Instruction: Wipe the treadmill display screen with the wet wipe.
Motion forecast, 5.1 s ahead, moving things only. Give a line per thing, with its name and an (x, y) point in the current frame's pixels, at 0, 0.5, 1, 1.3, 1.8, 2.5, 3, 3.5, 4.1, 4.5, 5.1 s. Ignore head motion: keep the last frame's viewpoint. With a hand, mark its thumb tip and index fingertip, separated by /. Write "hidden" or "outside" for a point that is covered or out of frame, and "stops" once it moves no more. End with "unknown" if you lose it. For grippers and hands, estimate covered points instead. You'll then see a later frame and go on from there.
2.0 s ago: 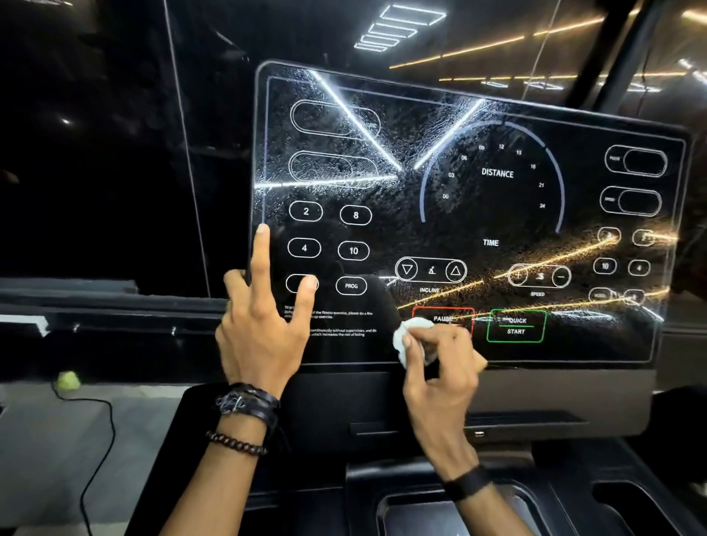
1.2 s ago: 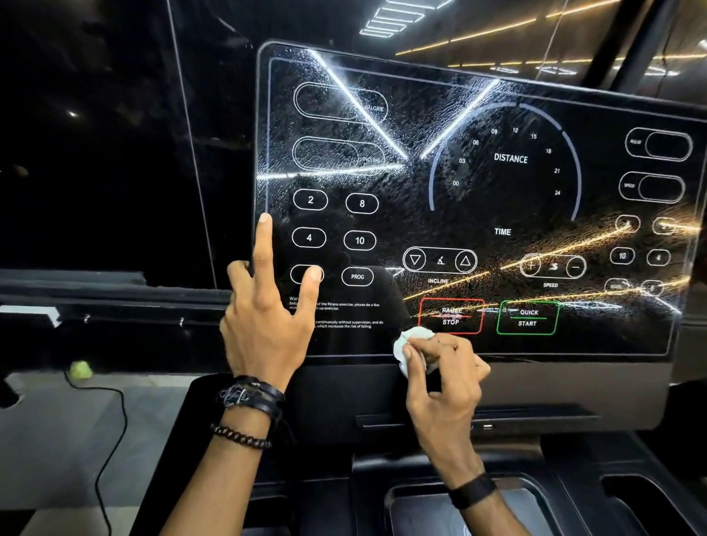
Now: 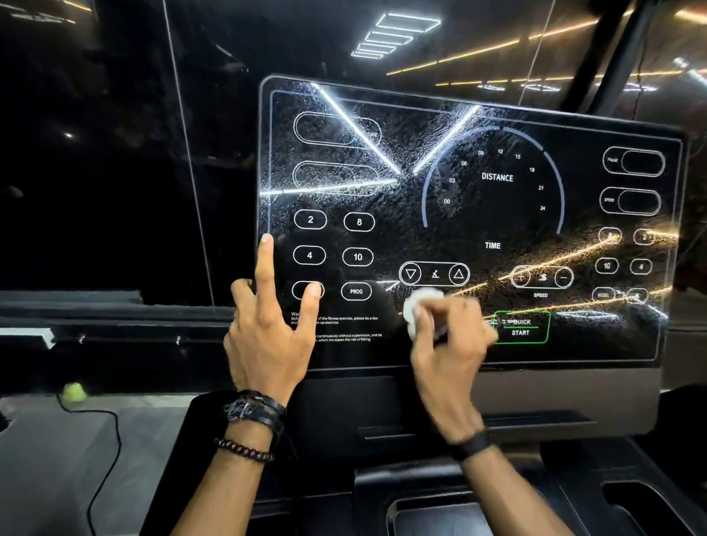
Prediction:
white crumpled wet wipe: (421, 308) (401, 287) (372, 233) (378, 264) (329, 237) (299, 319) (293, 318) (289, 332) (363, 347) (362, 312) (303, 323)
left hand: (313, 284)/(261, 238) (314, 283)/(261, 239) (312, 284)/(256, 239) (312, 283)/(251, 239) (290, 284)/(253, 244) (171, 276)/(202, 250) (235, 250)/(260, 237) (253, 266)/(268, 261) (254, 273)/(271, 282) (257, 272)/(271, 281) (224, 278)/(271, 290)
right hand: (421, 309)/(422, 309) (401, 283)/(396, 281) (375, 235)/(371, 231) (379, 260)/(374, 258) (331, 237)/(325, 233) (312, 308)/(302, 309) (300, 317)/(294, 318) (290, 361)/(279, 354) (366, 337)/(362, 341) (364, 303)/(359, 305) (309, 350)/(299, 351)

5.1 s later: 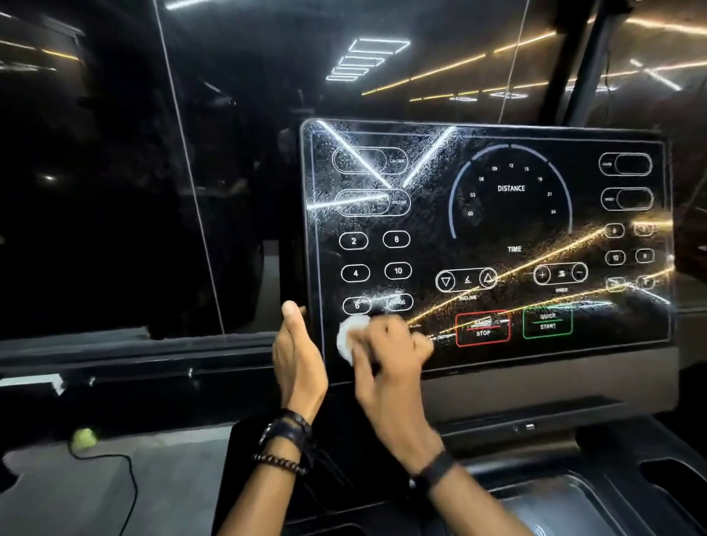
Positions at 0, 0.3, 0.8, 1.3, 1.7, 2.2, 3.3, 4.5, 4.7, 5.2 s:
white crumpled wet wipe: (353, 335) (351, 382) (350, 432) (427, 386) (439, 386) (456, 403) (500, 398) (569, 390) (569, 369) (581, 385)
left hand: (282, 300)/(317, 308) (275, 306)/(313, 308) (295, 301)/(317, 310) (313, 303)/(304, 300) (342, 312)/(297, 291) (395, 345)/(380, 290) (399, 347)/(383, 291) (461, 374)/(461, 318) (459, 375)/(457, 319) (465, 375)/(454, 325)
right hand: (362, 359)/(354, 361) (357, 390)/(346, 394) (362, 432)/(351, 427) (427, 385)/(425, 385) (437, 391)/(434, 386) (467, 408)/(464, 407) (502, 403)/(499, 397) (579, 389)/(584, 397) (578, 372)/(579, 369) (599, 380)/(600, 384)

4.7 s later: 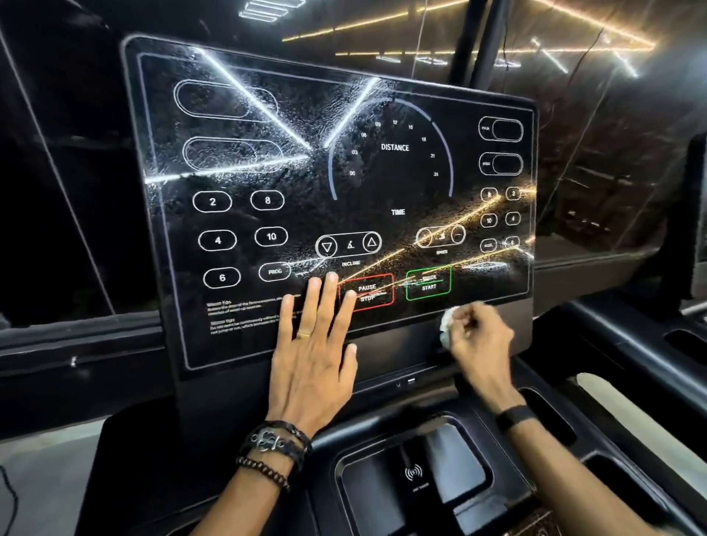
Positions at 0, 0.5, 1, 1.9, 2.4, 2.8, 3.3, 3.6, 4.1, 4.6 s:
white crumpled wet wipe: (449, 326) (458, 339) (516, 319) (527, 324) (522, 346) (512, 354) (507, 355) (508, 358) (495, 358) (437, 379)
left hand: (347, 342)/(343, 287) (352, 342)/(342, 293) (395, 308)/(389, 268) (399, 310)/(392, 271) (399, 311)/(395, 271) (399, 311)/(395, 271) (400, 312)/(395, 271) (399, 313)/(394, 272) (398, 311)/(393, 272) (395, 318)/(394, 278)
right hand: (457, 328)/(456, 326) (473, 334)/(473, 337) (524, 316)/(522, 316) (529, 324)/(525, 323) (525, 345)/(528, 342) (515, 353)/(522, 347) (512, 352)/(515, 349) (512, 356)/(515, 352) (494, 358)/(497, 355) (449, 376)/(455, 369)

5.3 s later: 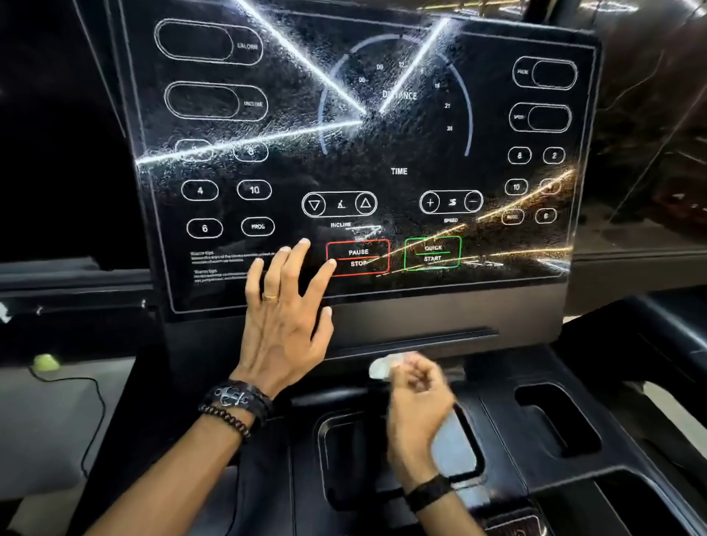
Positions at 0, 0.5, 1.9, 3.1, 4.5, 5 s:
white crumpled wet wipe: (386, 367) (298, 383) (326, 336) (437, 322) (411, 340) (308, 351)
left hand: (322, 304)/(322, 257) (279, 302)/(278, 257) (265, 294)/(266, 282) (289, 302)/(286, 278) stops
right hand: (387, 367)/(395, 359) (312, 376)/(313, 373) (342, 354)/(319, 337) (430, 319)/(429, 340) (404, 328)/(405, 344) (305, 348)/(307, 351)

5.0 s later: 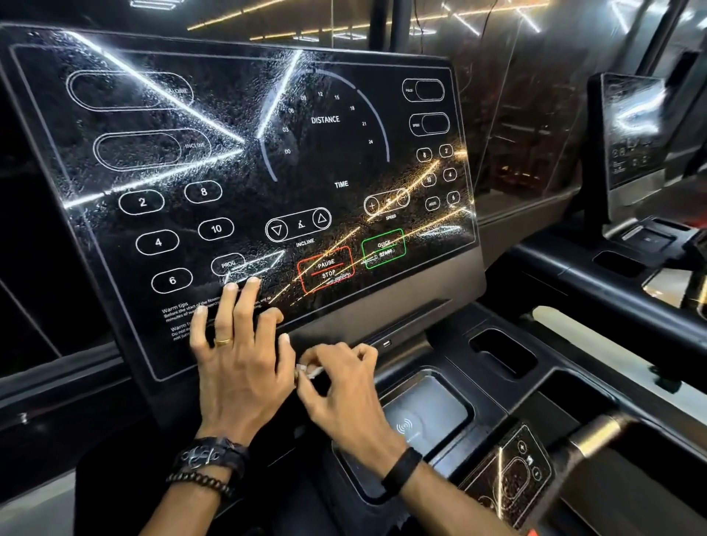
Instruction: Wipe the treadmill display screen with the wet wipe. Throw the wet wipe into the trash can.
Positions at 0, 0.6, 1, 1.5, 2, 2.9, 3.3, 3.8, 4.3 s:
white crumpled wet wipe: (308, 370) (443, 297) (448, 296) (441, 336) outside hidden hidden hidden hidden
left hand: (276, 333)/(264, 314) (273, 335)/(263, 319) (275, 335)/(265, 321) (406, 348)/(396, 334) outside unknown
right hand: (304, 369)/(307, 371) (434, 296)/(438, 298) (454, 293)/(453, 290) (453, 341)/(463, 342) outside unknown

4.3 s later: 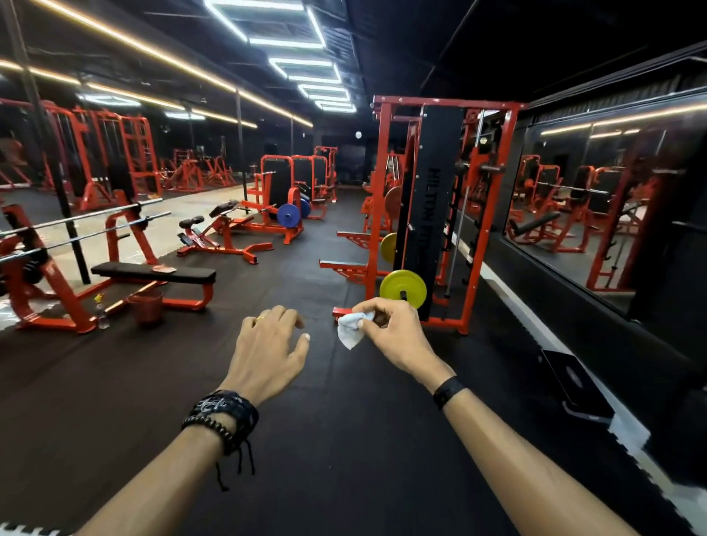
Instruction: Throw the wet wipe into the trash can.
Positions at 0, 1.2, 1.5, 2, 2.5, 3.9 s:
white crumpled wet wipe: (353, 327) (279, 267) (253, 254) (241, 236) (221, 232) (156, 235)
left hand: (306, 334)/(299, 332) (258, 272)/(251, 273) (236, 259)/(230, 258) (228, 240)/(224, 239) (209, 235)/(205, 234) (146, 236)/(143, 236)
right hand: (364, 321)/(356, 314) (286, 269)/(276, 264) (257, 254)/(249, 249) (242, 237)/(239, 233) (221, 231)/(218, 227) (157, 233)/(152, 232)

